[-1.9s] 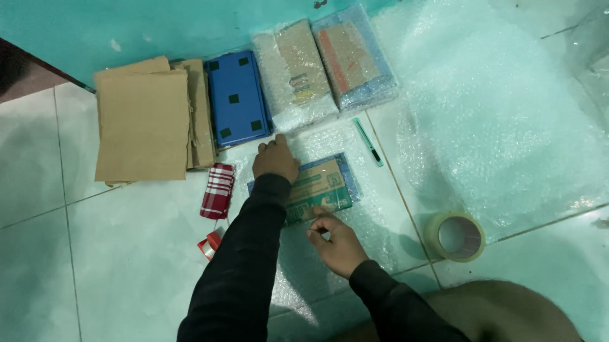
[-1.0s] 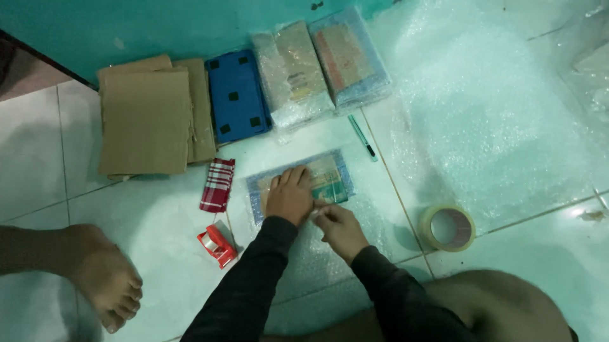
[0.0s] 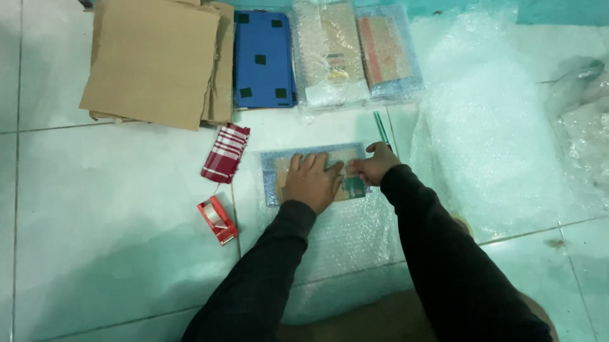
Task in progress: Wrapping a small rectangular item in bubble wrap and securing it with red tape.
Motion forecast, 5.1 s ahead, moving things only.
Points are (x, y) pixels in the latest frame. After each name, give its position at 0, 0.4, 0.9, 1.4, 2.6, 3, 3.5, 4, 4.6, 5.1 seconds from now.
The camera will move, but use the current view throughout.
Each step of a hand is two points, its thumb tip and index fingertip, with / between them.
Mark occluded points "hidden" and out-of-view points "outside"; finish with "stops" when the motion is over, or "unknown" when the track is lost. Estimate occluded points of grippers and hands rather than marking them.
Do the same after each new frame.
red tape dispenser: (218, 219) (218, 219) (218, 219) (218, 219) (310, 256) (321, 244) (327, 234) (317, 227) (321, 227) (237, 218)
left hand: (341, 175)/(331, 173) (340, 177)/(339, 166) (340, 174)/(339, 165) (341, 176)/(341, 166) (325, 257)/(291, 224) (320, 247)/(304, 210) (323, 244)/(313, 199) (310, 232)/(295, 192) (338, 252)/(295, 194) (260, 212)/(225, 197)
right hand: (357, 164)/(369, 155) (352, 165)/(360, 167) (350, 168)/(365, 170) (353, 160)/(382, 153) (319, 295)/(328, 264) (326, 255)/(326, 252) (341, 242)/(334, 251) (338, 257)/(332, 269) (334, 255)/(330, 268) (326, 257)/(324, 253)

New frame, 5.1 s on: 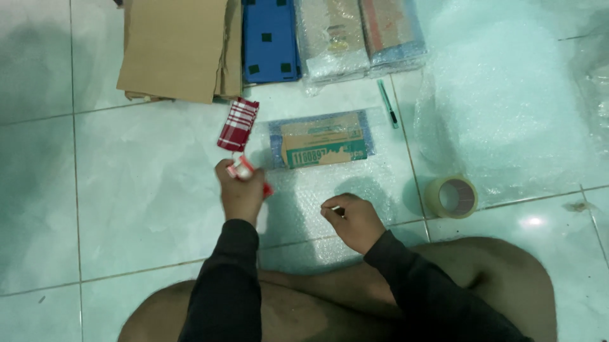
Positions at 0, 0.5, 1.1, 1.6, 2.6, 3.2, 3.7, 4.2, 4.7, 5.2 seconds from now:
red tape dispenser: (246, 174) (231, 187) stops
flat blue item with green-printed cardboard: (322, 141) (322, 141) (322, 141) (322, 141) (322, 141) (322, 141) (311, 134) stops
left hand: (266, 169)/(237, 158) (284, 166)/(265, 130) (297, 161)/(289, 135) (293, 156)/(288, 134) (293, 151)/(290, 134) (290, 154)/(290, 135) (311, 178)/(308, 160) (321, 213)/(320, 193) (317, 213)/(320, 190) (316, 215)/(321, 190)
right hand: (326, 208)/(325, 206) (331, 205)/(334, 193) (309, 132)/(324, 110) (304, 130)/(321, 110) (307, 138)/(322, 131) (305, 131)/(336, 102) (319, 160)/(309, 102) (327, 166)/(307, 103) (330, 163)/(312, 116) (337, 160)/(311, 114)

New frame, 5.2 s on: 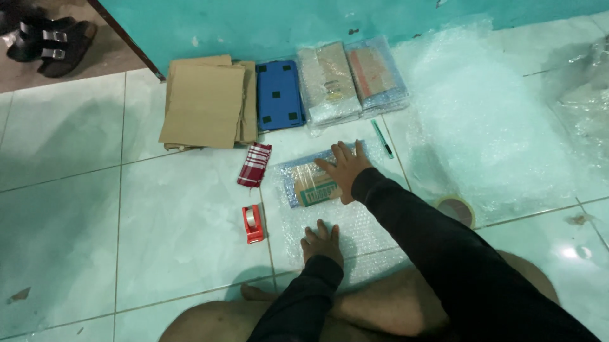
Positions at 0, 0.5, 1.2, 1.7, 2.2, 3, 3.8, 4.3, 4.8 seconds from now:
flat blue item with green-printed cardboard: (324, 178) (325, 175) (332, 191) (340, 216) (335, 227) (331, 226) (337, 242) (335, 222) (342, 232)
small bubble wrap sheet: (338, 217) (338, 216) (337, 224) (342, 224) (339, 233) (334, 235) (339, 249) (337, 226) (343, 233)
left hand: (331, 249)/(334, 225) (333, 251)/(334, 227) (339, 268)/(335, 255) (342, 271)/(336, 256) (341, 300)/(340, 284) (346, 275)/(337, 267) (309, 259)/(312, 237) (308, 240)/(316, 224) (321, 265)/(326, 238)
right hand: (346, 195)/(319, 157) (343, 193)/(320, 153) (347, 198)/(338, 178) (352, 234)/(346, 230) (359, 252)/(344, 196) (356, 232)/(337, 194) (364, 238)/(349, 222) (360, 218)/(349, 213) (366, 261)/(353, 233)

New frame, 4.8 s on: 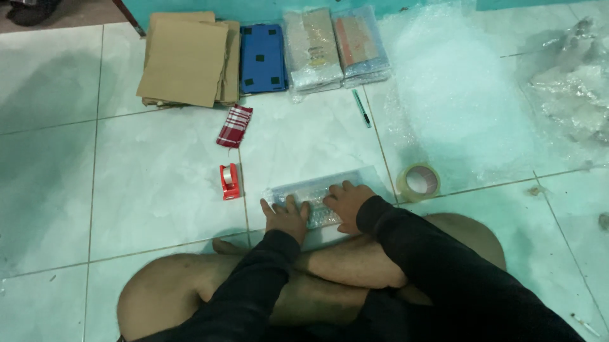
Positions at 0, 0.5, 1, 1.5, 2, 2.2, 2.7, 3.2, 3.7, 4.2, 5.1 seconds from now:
red tape dispenser: (229, 181) (229, 181) (229, 181) (229, 181) (229, 174) (233, 174) (293, 150) (295, 147) (292, 151) (285, 148) (286, 148)
flat blue item with green-printed cardboard: (321, 201) (320, 203) (313, 184) (315, 197) (313, 204) (307, 204) (320, 199) stops
small bubble wrap sheet: (322, 201) (322, 209) (316, 185) (318, 197) (315, 205) (308, 205) (326, 199) stops
left hand: (297, 227)/(304, 203) (298, 205)/(296, 186) (291, 186)/(292, 186) (299, 219)/(296, 207) (244, 187)/(214, 174) (235, 190)/(214, 181) (294, 179)/(271, 162) (287, 159)/(290, 152) (293, 160)/(293, 146) (286, 155)/(285, 140) (283, 153)/(275, 142)
right hand: (341, 226)/(330, 200) (339, 224)/(328, 178) (327, 186)/(325, 182) (334, 217)/(329, 206) (320, 188)/(318, 174) (313, 190)/(311, 178) (292, 217)/(296, 188) (308, 200)/(312, 184) (310, 183)/(308, 189) (303, 186)/(302, 196) (307, 184)/(307, 195)

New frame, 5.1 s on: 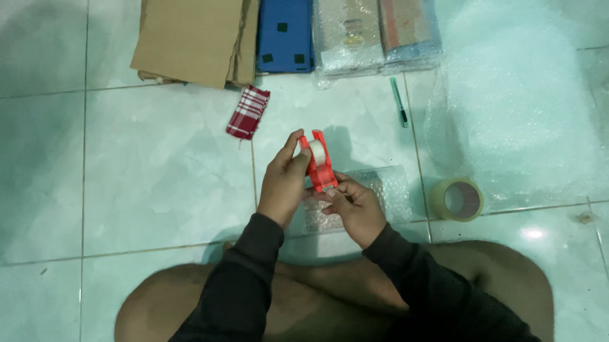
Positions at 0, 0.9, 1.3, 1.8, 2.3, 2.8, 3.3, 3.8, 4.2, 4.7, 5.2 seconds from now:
red tape dispenser: (319, 161) (236, 170) (239, 192) stops
small bubble wrap sheet: (350, 198) (350, 198) (350, 198) (350, 198) (335, 203) (334, 201) (334, 204) stops
left hand: (307, 154)/(297, 134) (253, 165)/(228, 152) (252, 171)/(208, 170) (363, 257)/(366, 234) (361, 249)/(368, 219) (361, 245)/(368, 215) (360, 247)/(367, 216) (363, 247)/(371, 217) (364, 244)/(371, 215) (363, 243)/(370, 214) (364, 250)/(373, 218)
right hand: (331, 190)/(330, 202) (370, 187)/(370, 185) (453, 192)/(455, 186) (414, 185)/(409, 187) (388, 200)/(386, 194) (382, 202)/(384, 190) (408, 188)/(408, 185) (381, 209)/(379, 196) (381, 207)/(376, 186) (374, 204)/(374, 184) (371, 195)/(375, 172)

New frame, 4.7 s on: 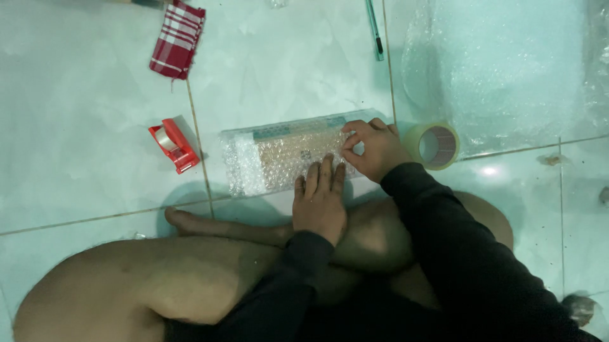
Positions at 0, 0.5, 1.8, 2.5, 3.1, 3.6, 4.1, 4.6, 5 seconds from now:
red tape dispenser: (174, 145) (174, 145) (285, 158) (298, 136) (284, 131) (287, 124) (290, 115) (293, 116) (288, 118)
small bubble wrap sheet: (299, 155) (304, 161) (311, 151) stops
left hand: (332, 198)/(340, 166) (334, 206)/(343, 170) (296, 157)/(254, 121) (288, 120)/(288, 92) (273, 108)/(279, 84) (276, 101)/(275, 81) (308, 136)/(270, 75) (314, 146)/(268, 81) (307, 139)/(258, 83)
right hand: (345, 154)/(345, 131) (341, 144)/(347, 115) (289, 199)/(299, 166) (311, 150)/(305, 150) (309, 151)/(305, 160) (307, 156)/(303, 157) (314, 148)/(306, 155) (310, 152)/(306, 158) (308, 152)/(311, 153)

